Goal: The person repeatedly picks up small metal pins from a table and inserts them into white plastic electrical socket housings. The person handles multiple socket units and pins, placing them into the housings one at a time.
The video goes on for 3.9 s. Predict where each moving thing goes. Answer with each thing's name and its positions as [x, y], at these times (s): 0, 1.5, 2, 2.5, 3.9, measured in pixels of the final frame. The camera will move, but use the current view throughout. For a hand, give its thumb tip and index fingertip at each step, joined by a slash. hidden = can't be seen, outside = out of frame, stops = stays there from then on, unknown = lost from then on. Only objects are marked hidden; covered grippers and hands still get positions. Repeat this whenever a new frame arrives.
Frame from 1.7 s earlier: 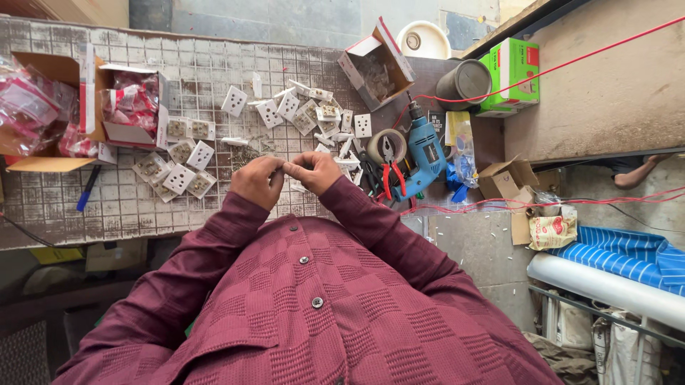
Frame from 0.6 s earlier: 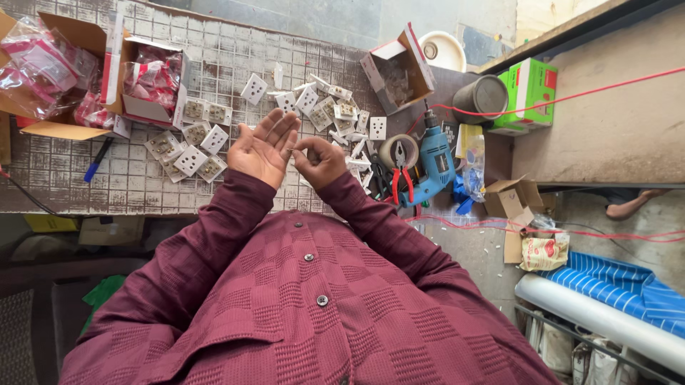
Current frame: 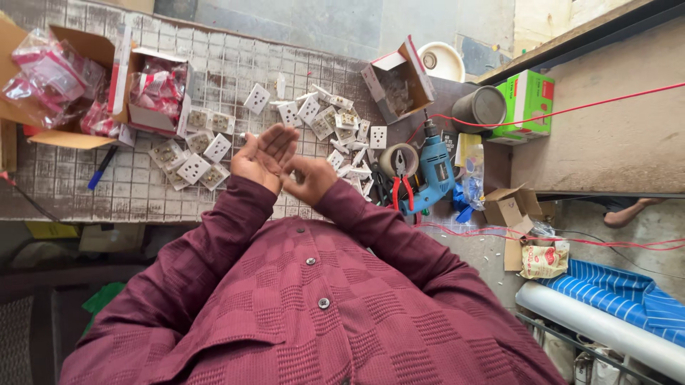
left hand: [245, 129]/[279, 125] [288, 154]/[288, 155] [232, 131]/[280, 132] [238, 131]/[278, 124] [286, 161]/[287, 158]
right hand: [285, 175]/[287, 173] [296, 153]/[296, 160] [278, 185]/[283, 182] [289, 159]/[295, 161] [292, 153]/[288, 154]

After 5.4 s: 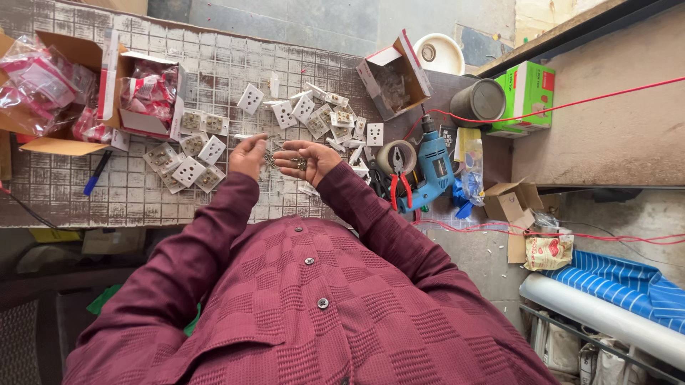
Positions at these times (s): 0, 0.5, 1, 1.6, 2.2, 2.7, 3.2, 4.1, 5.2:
left hand: [269, 136]/[271, 128] [285, 157]/[285, 154] [266, 144]/[279, 166] [231, 134]/[273, 126] [277, 143]/[278, 133] [288, 159]/[288, 155] [233, 135]/[274, 130] [247, 138]/[265, 134] [288, 161]/[293, 157]
right hand: [301, 149]/[282, 143] [291, 149]/[287, 156] [286, 172]/[293, 172] [275, 174]/[284, 173] [314, 127]/[285, 142] [302, 144]/[290, 151] [285, 169]/[288, 169] [293, 133]/[279, 144] [311, 133]/[283, 147]

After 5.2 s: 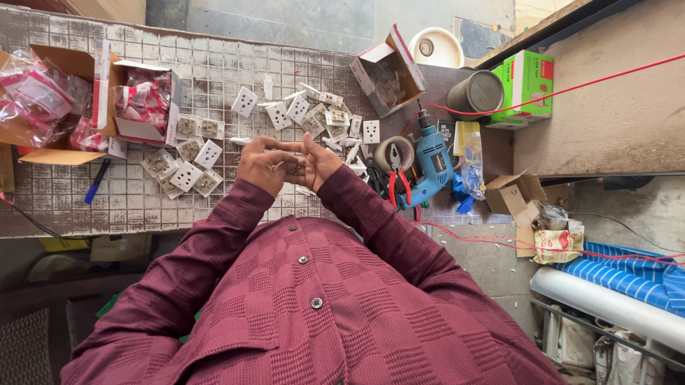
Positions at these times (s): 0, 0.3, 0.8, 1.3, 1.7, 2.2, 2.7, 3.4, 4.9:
handful of small metal pins: [301, 167] [298, 168] [289, 161] [305, 171] hidden hidden hidden [289, 158] hidden
left hand: [288, 162]/[293, 158] [288, 160]/[287, 157] [285, 162]/[285, 156] [271, 146]/[280, 146] [231, 131]/[274, 121] [236, 134]/[273, 127] [279, 157]/[273, 139] [290, 158]/[286, 155] [250, 140]/[272, 133]
right hand: [310, 133]/[283, 149] [308, 140]/[286, 148] [289, 162]/[289, 162] [288, 170]/[289, 167] [282, 173]/[284, 172] [280, 168]/[284, 167] [301, 130]/[284, 144] [298, 148]/[290, 155] [284, 161]/[286, 160]

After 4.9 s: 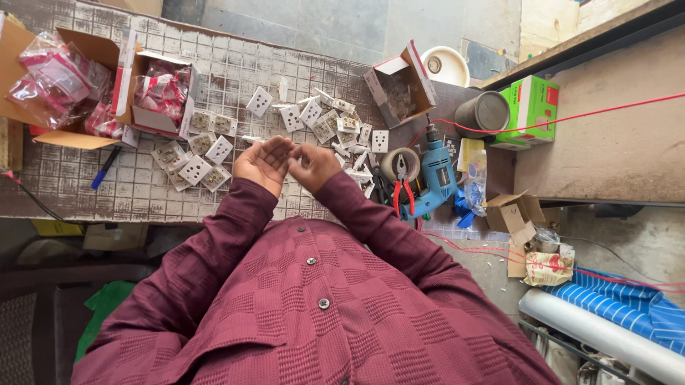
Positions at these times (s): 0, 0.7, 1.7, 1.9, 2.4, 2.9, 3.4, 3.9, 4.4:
left hand: [256, 139]/[279, 134] [294, 161]/[291, 152] [233, 129]/[279, 125] [240, 129]/[281, 123] [243, 134]/[275, 131] [255, 137]/[260, 134] [309, 170]/[315, 157] [306, 163]/[303, 161] [299, 155]/[298, 153]
right hand: [289, 163]/[291, 162] [310, 138]/[289, 138] [291, 164]/[293, 164] [287, 168]/[289, 166] [281, 155]/[286, 154] [324, 156]/[325, 151] [335, 175]/[333, 161] [308, 170]/[305, 164] [307, 152]/[307, 145]

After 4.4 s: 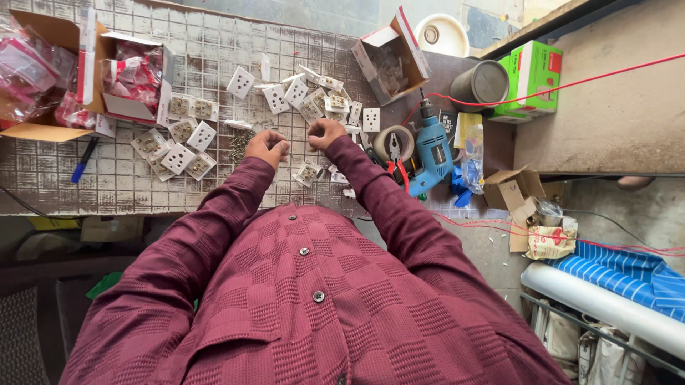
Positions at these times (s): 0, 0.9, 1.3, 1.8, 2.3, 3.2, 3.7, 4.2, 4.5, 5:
left hand: [291, 137]/[290, 136] [276, 140]/[277, 143] [213, 113]/[258, 109] [228, 119]/[264, 110] [231, 122]/[259, 120] [284, 152]/[283, 140] [280, 146]/[280, 138] [272, 141]/[273, 137] [271, 135]/[275, 140] [223, 108]/[269, 98]
right hand: [299, 135]/[299, 127] [283, 143]/[285, 143] [274, 160]/[273, 154] [276, 147]/[275, 146] [267, 153]/[272, 150] [273, 142]/[265, 135] [282, 135]/[275, 138] [278, 139]/[275, 145] [283, 142]/[284, 141] [278, 145]/[280, 141]

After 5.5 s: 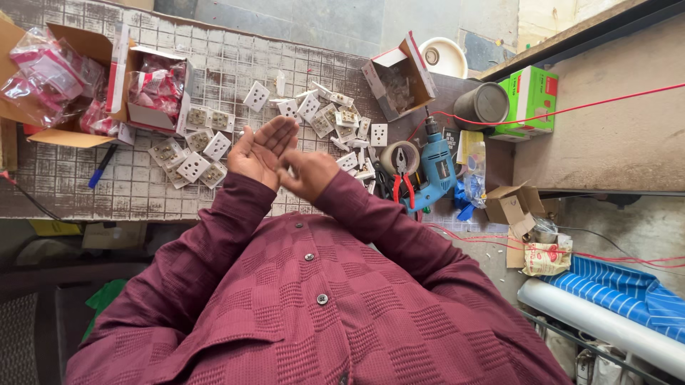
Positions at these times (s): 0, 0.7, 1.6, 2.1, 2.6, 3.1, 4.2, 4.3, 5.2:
left hand: [243, 124]/[280, 119] [292, 155]/[291, 141] [284, 144]/[286, 144] [224, 107]/[282, 102] [232, 106]/[285, 96] [242, 107]/[285, 100] [303, 159]/[302, 148] [298, 158]/[297, 153] [293, 150]/[294, 143]
right hand: [283, 165]/[287, 162] [290, 144]/[283, 136] [293, 148]/[292, 148] [292, 151]/[294, 148] [293, 153]/[298, 151] [290, 148]/[295, 144] [297, 146]/[299, 132] [300, 145]/[298, 141] [304, 144]/[304, 148]

